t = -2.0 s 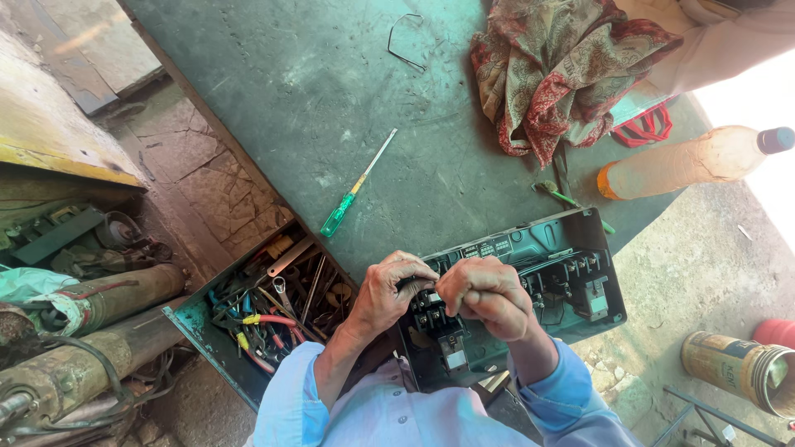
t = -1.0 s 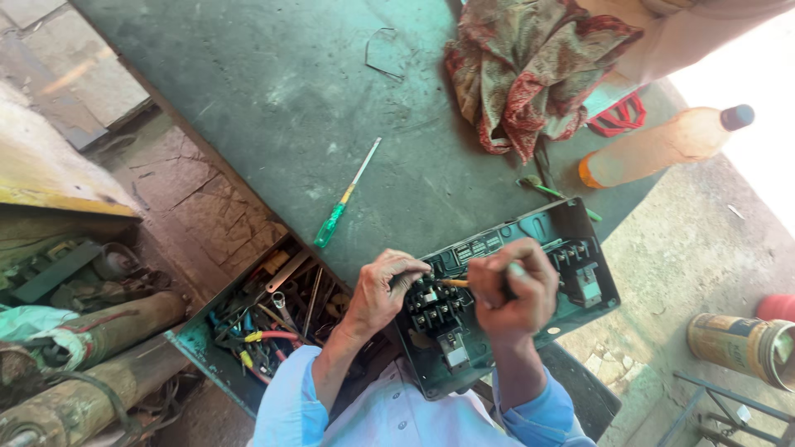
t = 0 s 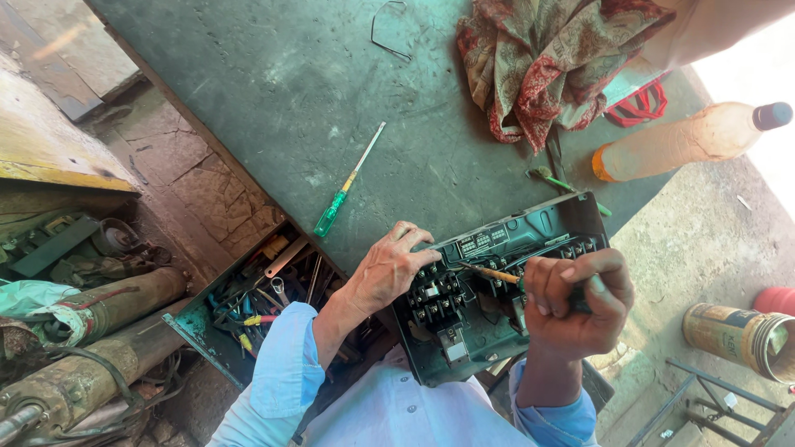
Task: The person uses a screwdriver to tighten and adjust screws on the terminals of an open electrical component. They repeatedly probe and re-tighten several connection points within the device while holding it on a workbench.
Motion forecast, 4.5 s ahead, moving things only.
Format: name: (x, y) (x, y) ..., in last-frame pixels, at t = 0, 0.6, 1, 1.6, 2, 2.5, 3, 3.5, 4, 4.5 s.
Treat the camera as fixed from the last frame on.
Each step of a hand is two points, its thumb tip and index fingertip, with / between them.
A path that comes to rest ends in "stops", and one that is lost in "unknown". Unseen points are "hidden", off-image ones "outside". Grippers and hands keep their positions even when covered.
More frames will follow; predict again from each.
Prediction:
screwdriver with orange-sleeved shaft: (512, 279) (535, 300) (541, 306) (555, 296) (552, 296) (558, 315) (548, 338) (547, 339) (539, 314) (534, 302)
thin bent black wire: (375, 38) (375, 38) (375, 38) (392, 12) (395, 26) (398, 168) (402, 363) (398, 366) (393, 342) (411, 315)
left hand: (416, 262)/(435, 256) (398, 278)/(406, 268) (402, 277)/(405, 268) (388, 71)/(403, 55) (408, 65)/(409, 64) (396, 214)/(393, 212) (389, 319)/(387, 314) (390, 312)/(387, 307) (401, 310)/(396, 306) (411, 293)/(409, 284)
right hand: (598, 281)/(576, 279) (643, 311)/(616, 311) (646, 314)/(618, 315) (655, 308)/(625, 305) (656, 305)/(620, 303) (670, 333)/(639, 333) (658, 348)/(626, 350) (657, 344)/(624, 348) (647, 316)/(613, 322) (636, 299)/(602, 305)

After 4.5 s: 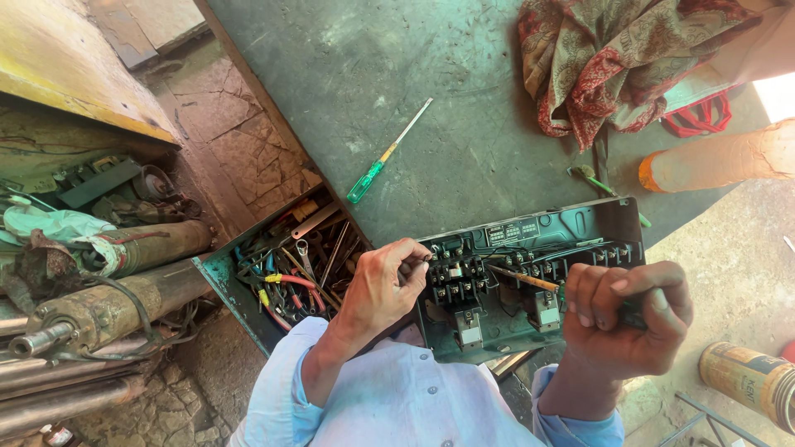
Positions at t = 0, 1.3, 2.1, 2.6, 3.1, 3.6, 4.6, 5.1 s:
screwdriver with orange-sleeved shaft: (550, 287) (539, 303) (550, 248) (561, 249) (559, 247) (556, 240) (556, 253) (557, 261)
thin bent black wire: (429, 258) (466, 263) (459, 254) (456, 250) (447, 252) (446, 273) (443, 269) (440, 263)
left hand: (426, 266)/(425, 257) (421, 260)/(422, 249) (434, 245)/(449, 233) (433, 236)/(443, 225) (424, 256)/(416, 230) (422, 256)/(423, 247) (422, 267)/(427, 249) (432, 269)/(425, 250)
right hand: (660, 294)/(623, 297) (497, 289)/(489, 267) (447, 262)/(453, 253) (454, 241)/(450, 212) (461, 240)/(458, 231) (476, 244)/(477, 240) (468, 259)/(475, 252) (462, 261)/(476, 257)

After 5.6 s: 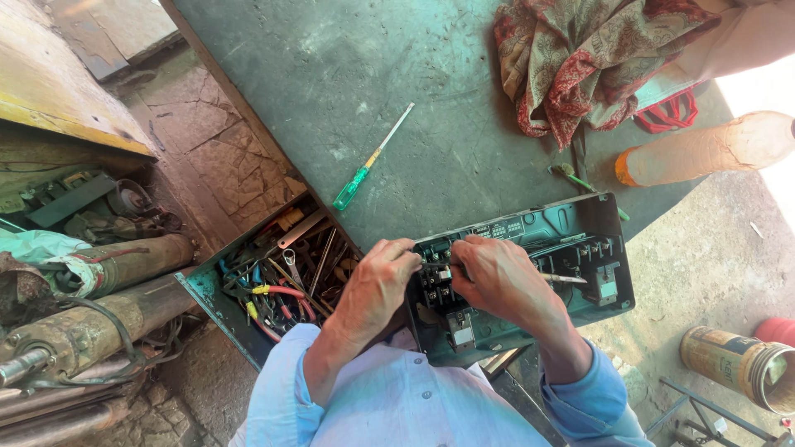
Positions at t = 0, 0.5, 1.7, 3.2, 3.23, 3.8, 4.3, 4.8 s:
screwdriver with orange-sleeved shaft: (550, 277) (553, 282) (516, 249) (534, 258) (534, 259) (523, 274) (518, 278) (519, 293)
thin bent black wire: (435, 263) (439, 267) (422, 269) (422, 274) (421, 274) (420, 273) (423, 280) (421, 283)
left hand: (412, 268)/(418, 258) (413, 274)/(418, 262) (408, 274)/(405, 266) (412, 279)/(412, 268) (411, 279)/(413, 267) (402, 286)/(410, 268) (403, 294)/(415, 280) (415, 289)/(415, 278)
right hand: (456, 273)/(467, 269) (458, 277)/(469, 273) (594, 237)/(571, 221) (591, 296)/(576, 277) (590, 296)/(573, 277) (582, 301)/(559, 283) (576, 298)/(552, 283) (584, 325)/(560, 305)

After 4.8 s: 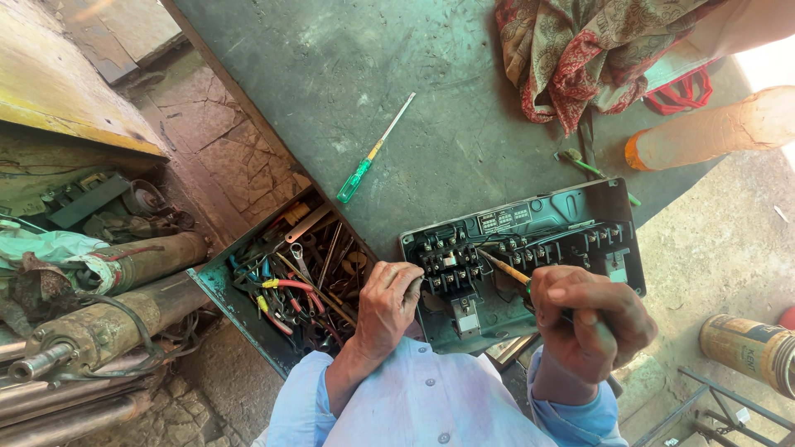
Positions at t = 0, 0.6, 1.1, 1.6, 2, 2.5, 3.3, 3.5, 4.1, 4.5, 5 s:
screwdriver with orange-sleeved shaft: (522, 279) (533, 294) (535, 292) (534, 289) (538, 290) (544, 290) (542, 291) (544, 290) (540, 295) (543, 299) (488, 332)
left hand: (420, 281)/(420, 270) (417, 274)/(414, 266) (418, 286)/(421, 275) (424, 284)/(424, 276) (421, 292)/(423, 281) (420, 298)/(424, 288) (428, 286)/(424, 277) (423, 288)/(419, 281) (428, 275)/(418, 275) (420, 284)/(423, 268) (425, 285)/(425, 272)
right hand: (589, 309)/(564, 290) (612, 329)/(588, 313) (614, 322)/(591, 304) (613, 319)/(589, 299) (617, 320)/(592, 300) (624, 321)/(599, 302) (618, 318)/(594, 302) (618, 321)/(594, 304) (614, 319)/(589, 302) (620, 336)/(595, 315) (461, 325)/(463, 311)

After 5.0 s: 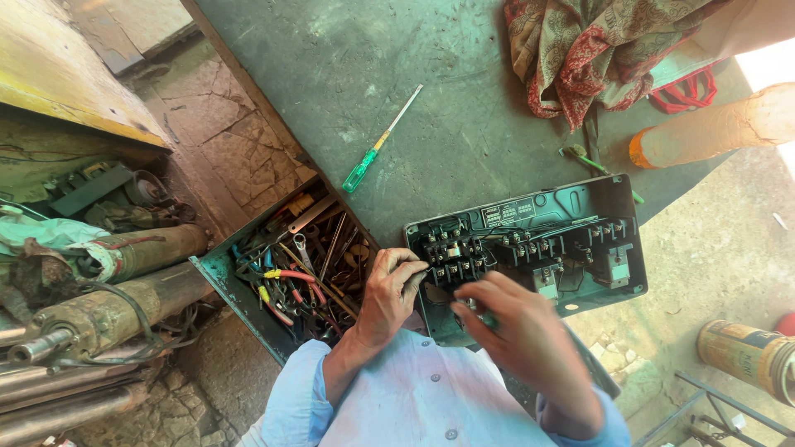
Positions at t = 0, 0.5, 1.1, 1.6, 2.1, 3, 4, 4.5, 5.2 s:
screwdriver with orange-sleeved shaft: (487, 319) (508, 315) (504, 321) (503, 317) (509, 324) (515, 328) hidden hidden hidden
right hand: (460, 312)/(463, 299) (425, 278)/(434, 273) (427, 279)/(432, 272) (426, 274)/(430, 268) (430, 269)/(440, 265) (432, 271)/(442, 268) (432, 274)/(441, 271) (432, 277)/(439, 271) (429, 284)/(436, 273)

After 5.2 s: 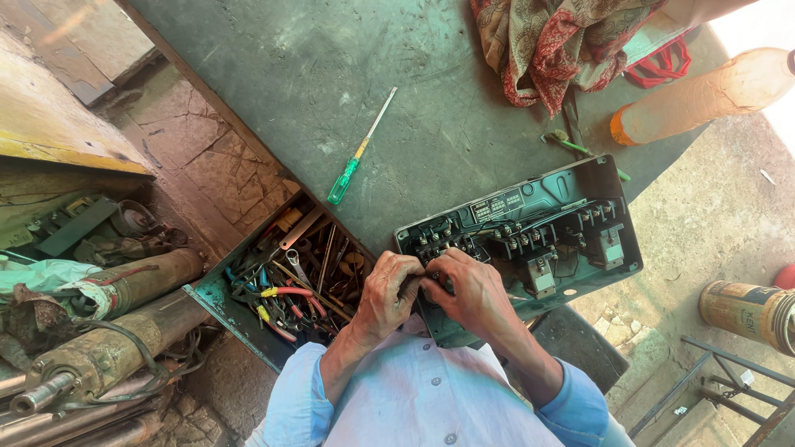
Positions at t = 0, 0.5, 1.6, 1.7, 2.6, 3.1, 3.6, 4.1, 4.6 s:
right hand: (426, 288)/(432, 276) (424, 276)/(429, 269) (428, 281)/(431, 275) (429, 281)/(432, 274) (442, 277)/(441, 263) (432, 286)/(428, 273) (437, 279)/(435, 265) (437, 276)/(436, 264) (443, 274)/(441, 263)

